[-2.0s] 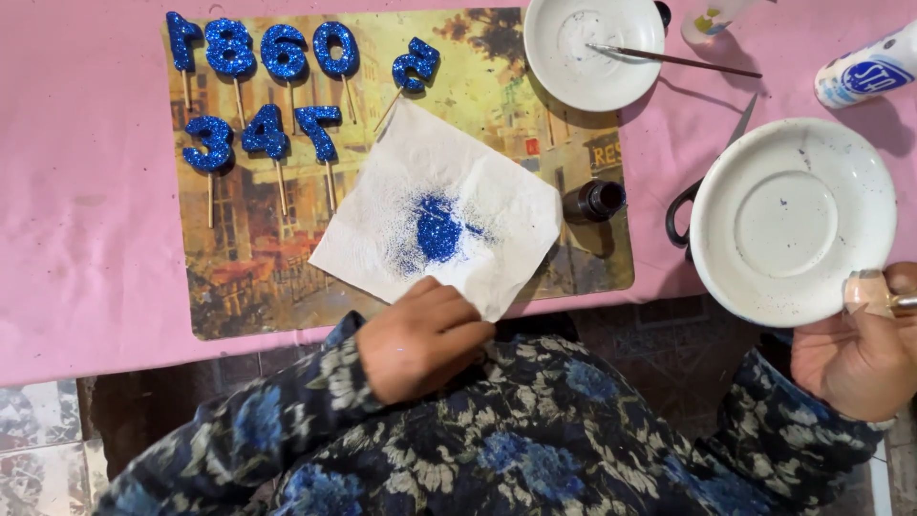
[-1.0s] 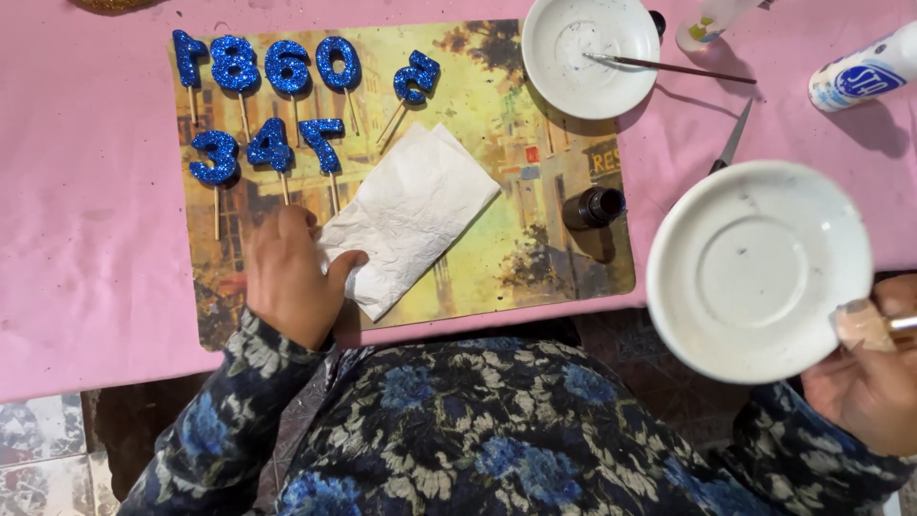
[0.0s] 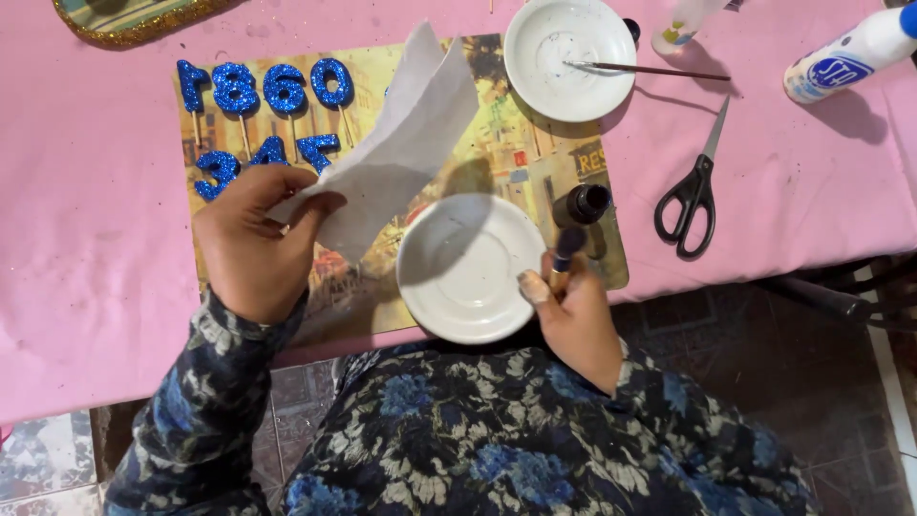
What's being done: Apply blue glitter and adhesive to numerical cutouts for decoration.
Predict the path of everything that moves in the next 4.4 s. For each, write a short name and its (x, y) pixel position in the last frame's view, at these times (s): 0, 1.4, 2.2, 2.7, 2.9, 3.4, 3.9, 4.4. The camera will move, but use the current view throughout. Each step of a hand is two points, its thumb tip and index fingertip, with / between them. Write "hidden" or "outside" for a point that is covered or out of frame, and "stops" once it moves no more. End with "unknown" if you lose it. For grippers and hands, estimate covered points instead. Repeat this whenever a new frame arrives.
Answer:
white paper napkin: (394, 140) (381, 181) (371, 202) (332, 231) (314, 230) (347, 154) (393, 166) (403, 166)
white saucer: (471, 268) (427, 247) stops
makeup brush with gold handle: (563, 261) (593, 159) stops
left hand: (330, 189)/(316, 184) (297, 212)/(285, 218) (268, 213)/(254, 214) (255, 238)/(229, 228) (239, 218)/(210, 208) (293, 203)/(243, 168) (314, 185)/(281, 159) (343, 226)/(271, 138)
right hand: (522, 277)/(540, 280) (579, 259)/(596, 182) (460, 272)/(475, 185) (408, 212)/(400, 189) (414, 214)/(411, 197) (460, 208)/(461, 193) (474, 229)/(482, 203) (483, 237)/(484, 228)

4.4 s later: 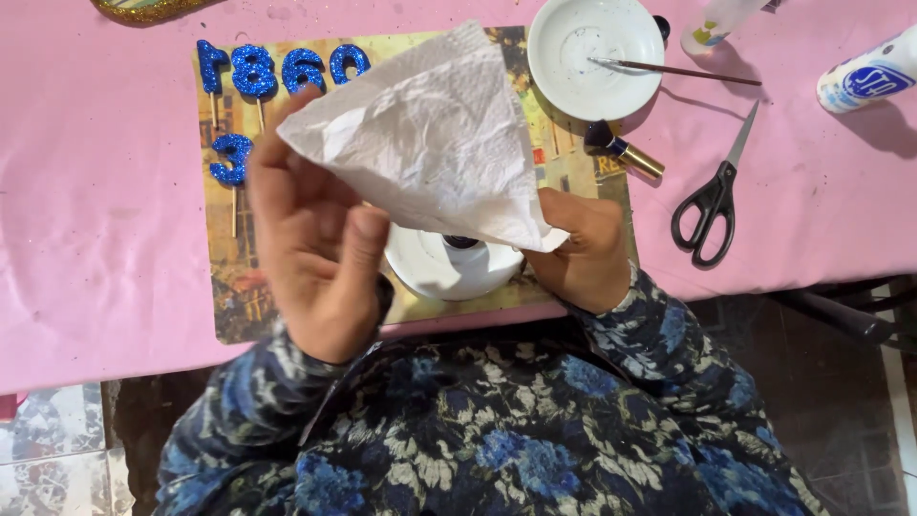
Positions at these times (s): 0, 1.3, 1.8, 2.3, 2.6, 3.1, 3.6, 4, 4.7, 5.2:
white paper napkin: (430, 151) (442, 179) (475, 183) (489, 180) (468, 171) (490, 177) (499, 179) (500, 178) (388, 167) (387, 319)
left hand: (375, 208)/(304, 116) (387, 213)/(374, 108) (367, 207)/(386, 124) (328, 222)/(382, 115) (318, 227)/(387, 127) (309, 229)/(380, 105) (329, 234)/(404, 120) (327, 231)/(403, 131) (153, 206)/(284, 88) (242, 271)/(301, 176)
right hand: (509, 226)/(510, 218) (502, 251)/(512, 211) (505, 242)/(515, 207) (519, 230)/(534, 201) (503, 244)/(522, 216) (502, 242)/(519, 213) (499, 235)/(514, 205) (501, 235)/(515, 203) (525, 235)/(501, 212) (499, 276)/(475, 255)

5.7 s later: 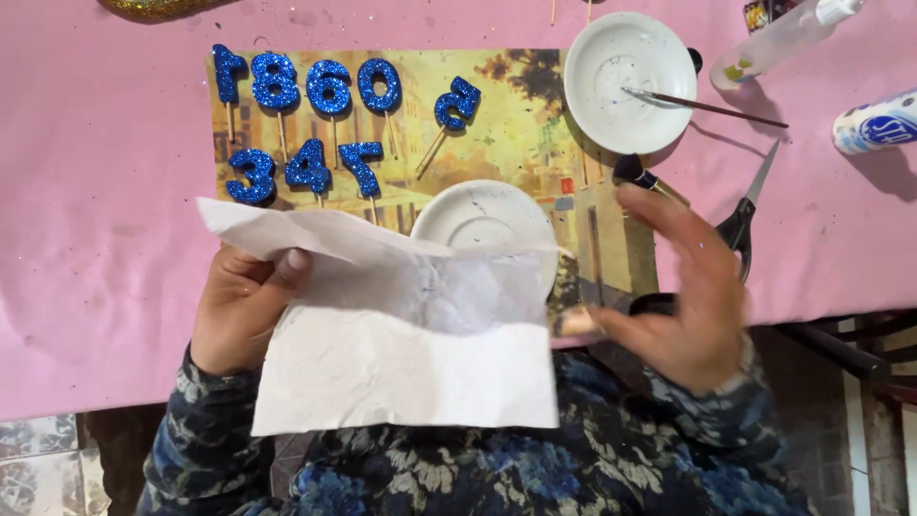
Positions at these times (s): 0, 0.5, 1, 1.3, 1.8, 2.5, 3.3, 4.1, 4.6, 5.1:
white paper napkin: (401, 318) (347, 274) (368, 242) (387, 210) (375, 188) (414, 104) (468, 89) (511, 93) (588, 183) (689, 195)
small dark glitter jar: (493, 255) (490, 259) (496, 223) stops
left hand: (301, 254)/(318, 236) (260, 222)/(263, 210) (279, 224)/(279, 201) (284, 159)/(292, 157) (309, 105)/(331, 103) (286, 79)/(319, 77) (263, 147)/(405, 93) (275, 147)/(396, 53) (250, 221)/(346, 189) (418, 328)/(408, 285)
right hand: (578, 303)/(625, 203) (490, 287)/(485, 209) (576, 270)/(593, 222) (560, 295)/(593, 182) (536, 394)/(501, 168) (536, 160)/(530, 142) (552, 176)/(558, 144) (544, 180)/(556, 174) (751, 219)/(724, 210) unknown

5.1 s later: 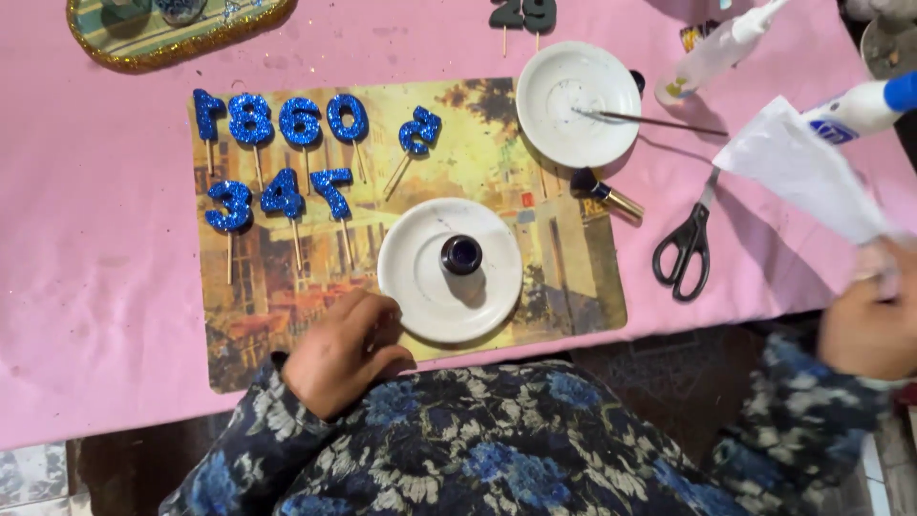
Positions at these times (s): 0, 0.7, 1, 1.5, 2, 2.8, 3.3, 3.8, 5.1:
white paper napkin: (618, 186) (690, 164) stops
small dark glitter jar: (460, 255) (460, 255) (474, 219) (571, 231) (590, 229) stops
thin paintbrush: (651, 122) (651, 122) (651, 122) (651, 122) (651, 122) (689, 102) (704, 93) hidden (592, 257)
blue glitter number 5 on a stick: (418, 132) (418, 132) (418, 132) (418, 132) (418, 132) (417, 126) (435, 101) (456, 171) (490, 244)
left hand: (405, 349)/(393, 307) (433, 312)/(411, 287) (425, 316)/(406, 297) (423, 395)/(469, 372) unknown

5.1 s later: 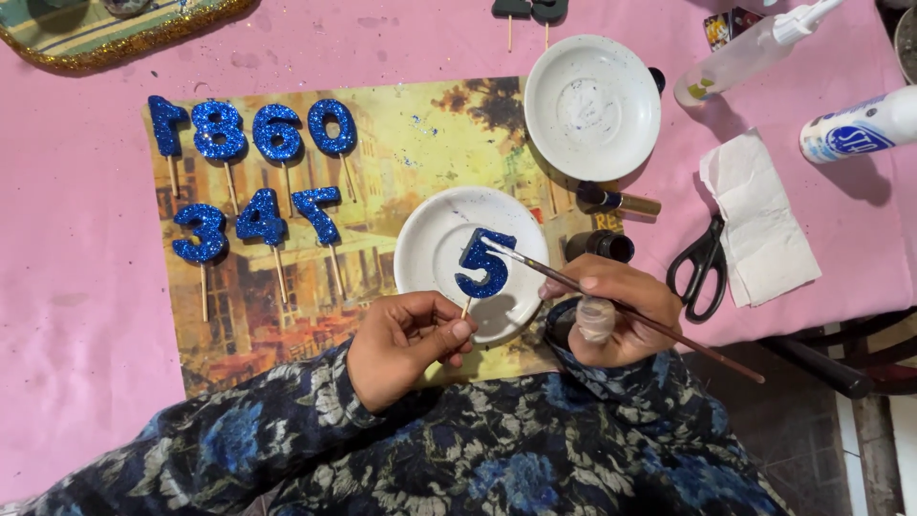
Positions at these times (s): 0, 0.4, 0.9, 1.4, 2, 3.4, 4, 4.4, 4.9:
thin paintbrush: (619, 308) (621, 304) (619, 308) (632, 310) (619, 301) (577, 299) (603, 306) (596, 304) (596, 303)
blue glitter number 5 on a stick: (486, 264) (484, 264) (484, 264) (484, 257) (476, 254) (464, 255) stops
left hand: (468, 329)/(469, 329) (469, 329)/(469, 332) (468, 329)/(470, 332) (469, 327)/(468, 328) (465, 324)/(463, 326) (456, 321)/(455, 324) stops
right hand: (574, 323)/(586, 282) (572, 327)/(582, 278) (574, 322)/(580, 279) (617, 340)/(612, 288) (594, 330)/(576, 291) (538, 306)/(545, 284) (576, 309)/(566, 289) (568, 309)/(560, 286) (574, 306)/(567, 282)

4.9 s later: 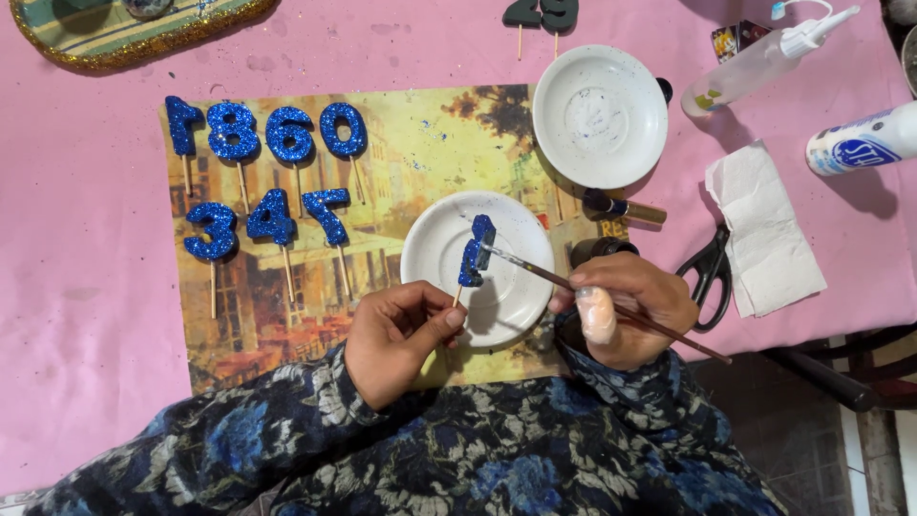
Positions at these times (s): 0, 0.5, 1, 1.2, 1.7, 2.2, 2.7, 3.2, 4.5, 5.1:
thin paintbrush: (605, 302) (603, 317) (631, 325) (605, 311) (602, 312) (770, 210) (700, 134) (726, 119) (607, 351) (605, 348)
left hand: (465, 314)/(462, 318) (460, 314)/(461, 316) (462, 318)/(464, 316) (466, 321)/(466, 324) (465, 319)/(465, 325) (458, 319)/(466, 320) (458, 318)/(466, 317) (462, 318)/(470, 319) (474, 336)/(475, 340) (472, 337)/(473, 339)
right hand: (583, 305)/(576, 283) (581, 342)/(572, 300) (641, 367)/(629, 318) (585, 315)/(587, 295) (580, 342)/(578, 296) (792, 255)/(805, 231) (660, 129)/(665, 121) (730, 121)/(713, 113) (576, 356)/(571, 330) (577, 357)/(569, 331)

